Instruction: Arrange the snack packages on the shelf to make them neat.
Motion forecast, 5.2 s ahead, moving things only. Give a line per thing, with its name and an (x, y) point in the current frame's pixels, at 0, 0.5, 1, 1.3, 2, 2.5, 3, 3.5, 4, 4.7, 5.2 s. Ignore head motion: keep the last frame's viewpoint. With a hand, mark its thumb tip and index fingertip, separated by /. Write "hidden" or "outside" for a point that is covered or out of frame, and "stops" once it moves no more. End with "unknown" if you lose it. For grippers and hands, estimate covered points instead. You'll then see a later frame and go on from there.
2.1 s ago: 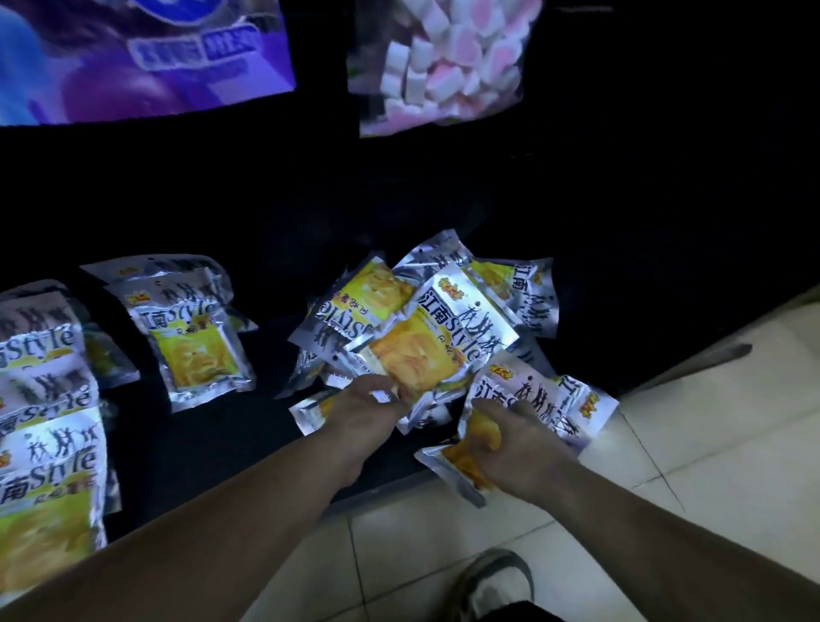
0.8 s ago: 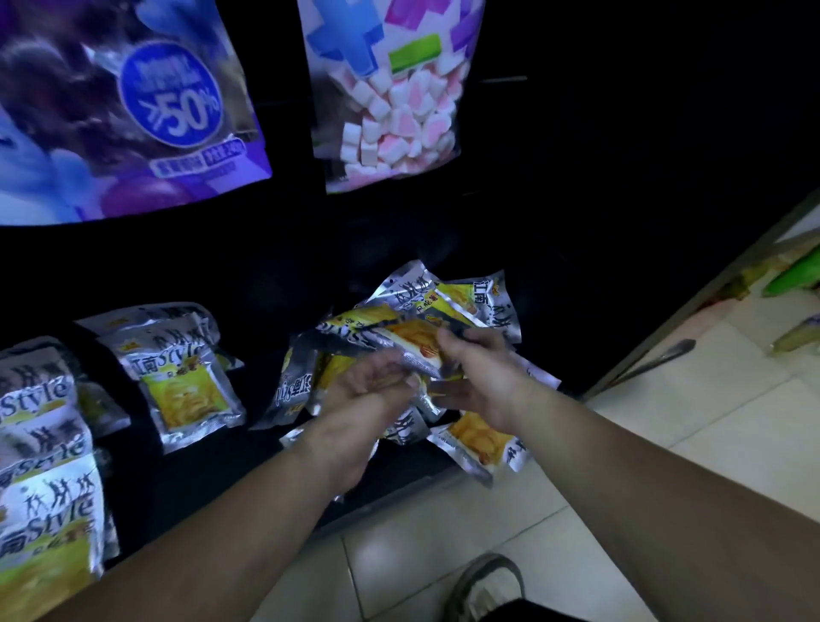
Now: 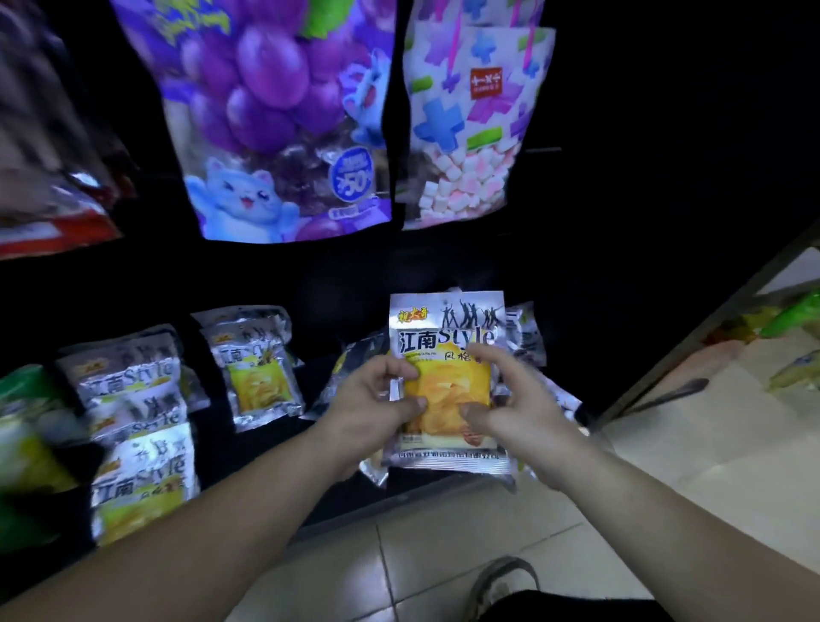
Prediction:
silver and yellow chip packet: (446, 382) (278, 410) (261, 401) (259, 408) (262, 408) (253, 408) (250, 378) stops
silver and yellow chip packet: (399, 376) (400, 377) (400, 377) (400, 377) (400, 377) (390, 398) (396, 386) (309, 399) (264, 425) (261, 445) (257, 453)
left hand: (425, 401)/(418, 378) (244, 453)/(244, 416) (249, 440)/(243, 409) (260, 445)/(244, 408) (269, 451)/(243, 412) (309, 443)/(309, 421) (363, 397)/(357, 380) (275, 331)/(290, 324) (255, 470)/(243, 436) (270, 483)/(254, 441) (263, 492)/(251, 449)
right hand: (462, 404)/(463, 346) (282, 420)/(271, 384) (280, 418)/(260, 380) (279, 417)/(261, 382) (273, 414)/(264, 398) (341, 363)/(341, 358) (397, 371)/(389, 342) (316, 373)/(331, 342) (276, 404)/(285, 395) (276, 448)/(269, 423) (272, 453)/(260, 415)

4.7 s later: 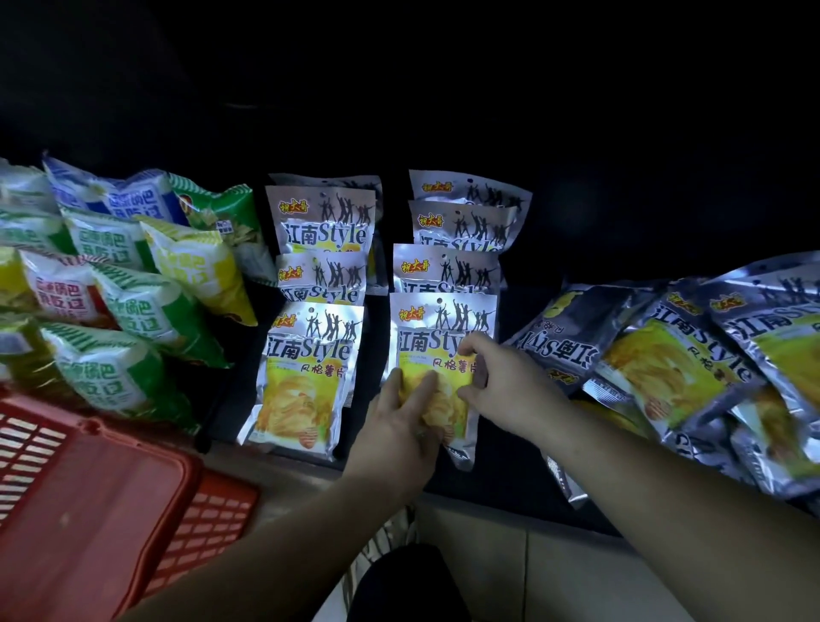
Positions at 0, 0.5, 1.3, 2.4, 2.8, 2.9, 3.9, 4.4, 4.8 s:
silver and yellow chip packet: (438, 372) (431, 380) (429, 376) (443, 383) (435, 386) (439, 393) (462, 378) stops
silver and yellow chip packet: (573, 331) (573, 331) (573, 331) (573, 331) (573, 331) (573, 331) (597, 326) (574, 329) (586, 335)
silver and yellow chip packet: (669, 359) (669, 359) (669, 359) (669, 359) (669, 359) (669, 359) (675, 336) (631, 355) (653, 357)
left hand: (436, 426)/(433, 365) (425, 431)/(426, 372) (457, 417)/(437, 344) (452, 435)/(450, 372) (442, 437)/(441, 377) (444, 447)/(447, 386) (584, 394)/(581, 334) (677, 422)/(619, 330) (685, 414)/(641, 333)
right hand: (457, 388)/(460, 352) (452, 392)/(450, 336) (515, 361)/(502, 328) (479, 372)/(471, 336) (475, 367)/(470, 345) (465, 380)/(461, 348) (631, 357)/(634, 331) (681, 426)/(718, 363) (774, 430)/(777, 369)

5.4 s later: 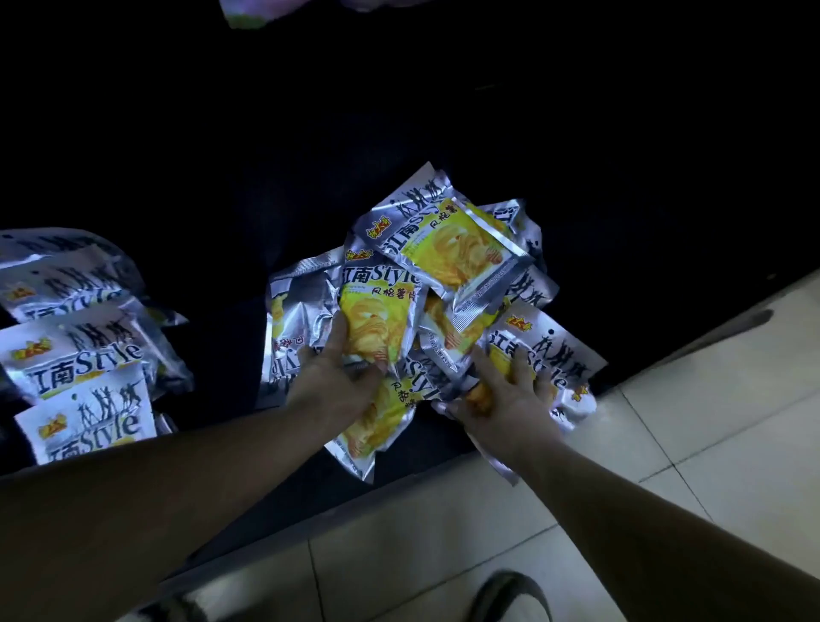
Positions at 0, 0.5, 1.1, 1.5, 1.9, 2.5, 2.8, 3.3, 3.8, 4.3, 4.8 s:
silver and yellow chip packet: (301, 321) (317, 315) (304, 293) (225, 305) (228, 327) (228, 298) (246, 304) (226, 281) (237, 280) (229, 278) (223, 278)
silver and yellow chip packet: (378, 308) (396, 305) (386, 317) (348, 315) (379, 302) (379, 302) (379, 302) (379, 302) (379, 302) (379, 302) (359, 318)
silver and yellow chip packet: (512, 385) (525, 386) (502, 413) stops
left hand: (382, 361)/(339, 307) (399, 355)/(358, 301) (321, 361)/(337, 287) (178, 284)/(219, 214) (141, 262)/(151, 184) (264, 398)/(267, 323) (276, 379)/(261, 318) (270, 373)/(249, 328) (268, 334)/(249, 295) (265, 338)/(240, 303) (320, 368)/(314, 372)
right hand: (450, 403)/(476, 343) (467, 382)/(489, 325) (412, 342)/(447, 315) (285, 309)/(305, 285) (249, 306)/(266, 291) (244, 283)/(242, 277) (270, 316)/(255, 297) (264, 323)/(236, 282) (269, 303)/(251, 273) (275, 308)/(252, 291) (363, 327)/(365, 311)

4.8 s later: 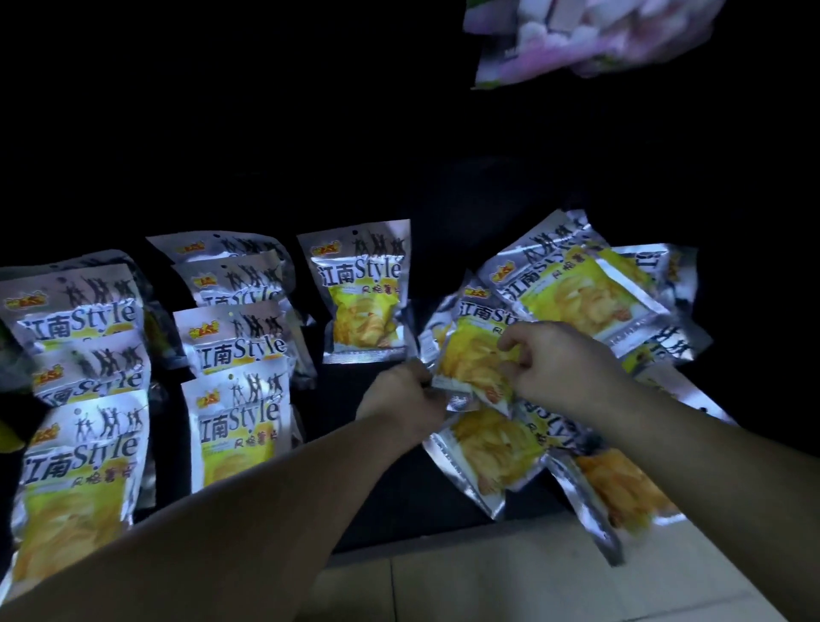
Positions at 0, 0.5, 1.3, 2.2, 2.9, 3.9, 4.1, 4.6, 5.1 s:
silver and yellow chip packet: (478, 349) (498, 344) (414, 343) (349, 313) (342, 306) (339, 320) (328, 331) (313, 344) (313, 311)
left hand: (440, 392)/(433, 394) (490, 354)/(463, 325) (423, 379)/(395, 326) (362, 382)/(356, 327) (361, 387)/(368, 335) (350, 343)/(360, 322) (343, 355)/(352, 320) (331, 377)/(348, 345) (349, 396)/(364, 352)
right hand: (498, 361)/(499, 345) (566, 332)/(595, 290) (451, 302)/(472, 303) (389, 321)/(380, 294) (377, 368)/(368, 323) (418, 367)/(390, 310) (402, 354)/(389, 312) (397, 347)/(394, 314) (402, 358)/(384, 308)

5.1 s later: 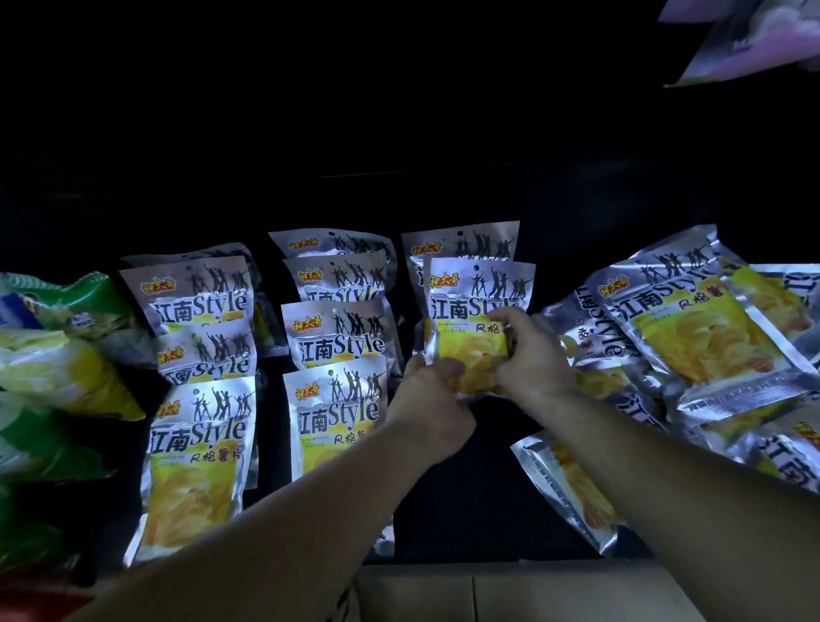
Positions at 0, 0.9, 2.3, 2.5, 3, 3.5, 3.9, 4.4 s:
silver and yellow chip packet: (473, 327) (475, 292) stops
silver and yellow chip packet: (583, 481) (601, 469) (523, 415) (508, 407) (499, 423) (548, 469) (548, 462) (513, 434)
left hand: (452, 406)/(465, 360) (559, 467)/(551, 433) (545, 490)/(490, 439) (466, 415)/(453, 435) (490, 423)/(480, 392) (487, 393)/(528, 337) (498, 388)/(529, 331) (468, 358)/(495, 356)
right hand: (502, 369)/(486, 315) (562, 367)/(554, 352) (546, 433)/(576, 398) (553, 435)/(549, 375) (547, 408)/(510, 367) (587, 417)/(569, 400) (608, 436)/(599, 432) (551, 454)/(541, 415)

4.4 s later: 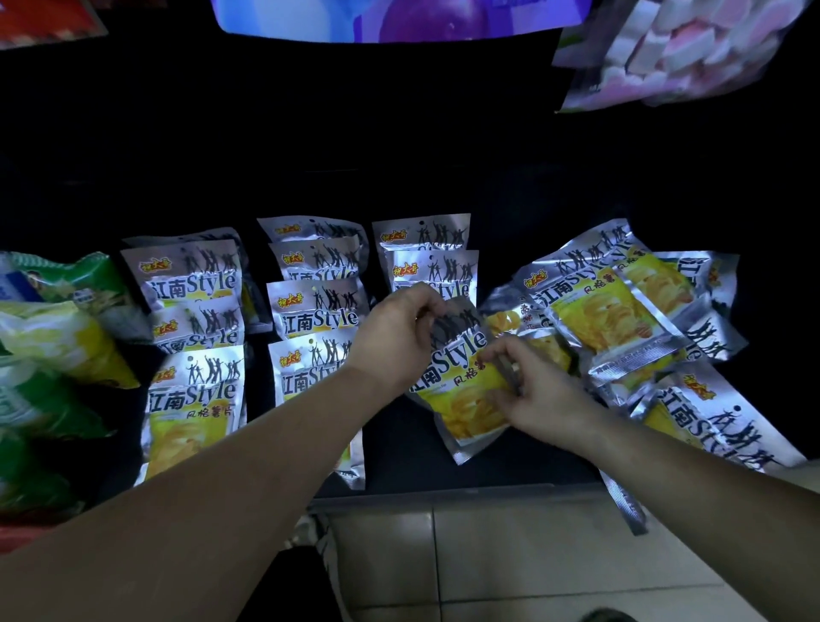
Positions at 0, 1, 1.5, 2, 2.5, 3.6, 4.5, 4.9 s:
silver and yellow chip packet: (461, 382) (437, 348) (440, 355) stops
silver and yellow chip packet: (648, 463) (648, 463) (648, 463) (648, 463) (676, 450) (622, 427) (511, 416) (461, 409)
left hand: (423, 318)/(443, 315) (428, 398)/(442, 352) (430, 399)/(441, 351) (563, 418)/(555, 377) (661, 479)/(650, 437) (548, 434)/(573, 421) (430, 426)/(439, 415) (419, 445)/(427, 437)
right hand: (488, 394)/(480, 362) (453, 388)/(455, 331) (478, 377)/(469, 344) (597, 405)/(597, 393) (702, 420)/(709, 391) (667, 355)/(639, 345) (538, 336)/(510, 321) (430, 330)/(431, 322)

